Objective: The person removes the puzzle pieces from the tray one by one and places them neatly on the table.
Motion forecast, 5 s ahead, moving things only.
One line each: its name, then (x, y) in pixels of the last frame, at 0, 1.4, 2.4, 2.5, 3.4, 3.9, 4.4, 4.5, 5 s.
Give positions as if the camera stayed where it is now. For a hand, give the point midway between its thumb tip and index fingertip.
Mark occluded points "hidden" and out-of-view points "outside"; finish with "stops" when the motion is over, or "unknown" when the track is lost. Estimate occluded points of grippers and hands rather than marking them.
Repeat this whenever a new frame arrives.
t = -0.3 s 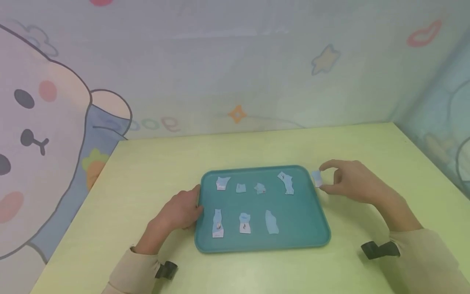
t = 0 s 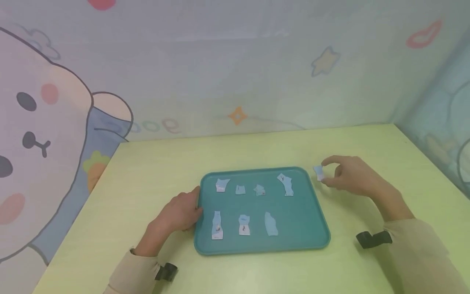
plain blue tapered puzzle piece: (270, 224) (270, 224) (270, 224) (270, 224) (270, 223) (268, 224) (279, 203) (286, 194) (319, 170)
right hand: (314, 173) (311, 165) (272, 211) (271, 213) (269, 217) (265, 217) (276, 200) (282, 192) (313, 170)

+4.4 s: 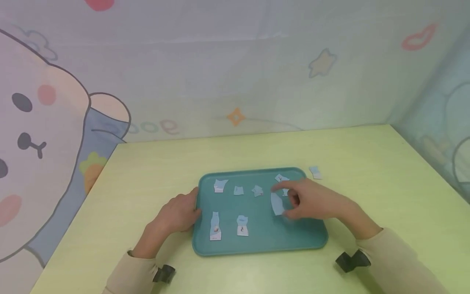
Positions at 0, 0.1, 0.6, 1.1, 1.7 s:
plain blue tapered puzzle piece: (277, 203) (284, 194) (317, 170) (331, 170) (332, 171)
right hand: (274, 200) (280, 192) (311, 170) (322, 168) (324, 169)

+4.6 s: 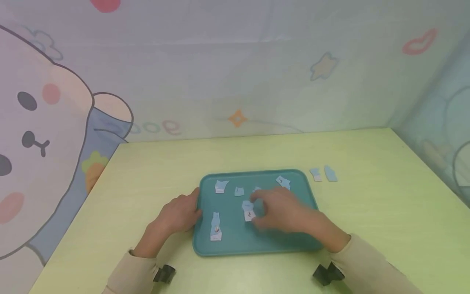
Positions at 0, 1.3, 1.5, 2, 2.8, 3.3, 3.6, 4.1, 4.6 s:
blue and white puzzle piece with dark mark: (248, 211) (331, 159) (337, 159) (344, 162) (348, 167) (345, 171) (343, 174) stops
right hand: (250, 207) (326, 161) (331, 161) (338, 162) (342, 167) (340, 169) (338, 164) (306, 156) (245, 184)

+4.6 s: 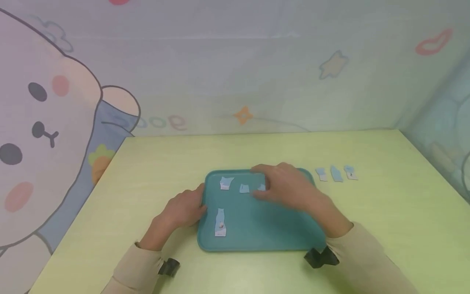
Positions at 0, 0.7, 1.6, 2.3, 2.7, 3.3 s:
long bottle-shaped blue and white puzzle piece: (220, 222) (220, 222) (218, 225) (231, 205) (247, 198) (273, 185)
right hand: (251, 182) (221, 217) (222, 224) (233, 201) (248, 194) (271, 183)

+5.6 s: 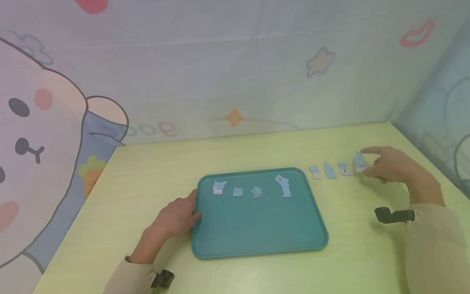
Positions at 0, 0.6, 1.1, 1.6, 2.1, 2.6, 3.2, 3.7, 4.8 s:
long bent blue puzzle piece: (284, 185) (284, 185) (284, 185) (284, 185) (284, 185) (284, 185) (284, 188) (287, 180) (324, 183)

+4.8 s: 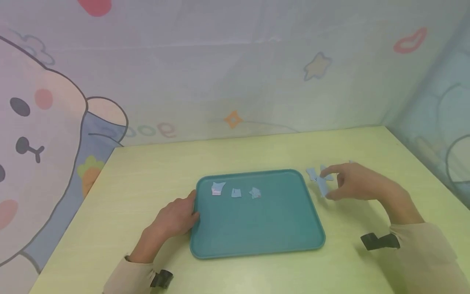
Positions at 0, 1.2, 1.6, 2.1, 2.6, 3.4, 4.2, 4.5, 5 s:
long bent blue puzzle piece: (321, 185) (322, 199) stops
small star-shaped blue puzzle piece: (255, 193) (255, 193) (255, 193) (255, 193) (255, 193) (256, 195) (274, 183) (285, 182) (305, 180)
right hand: (317, 186) (315, 188) (300, 182) (272, 182) (256, 189) (254, 191) (271, 181) (280, 180) (301, 179)

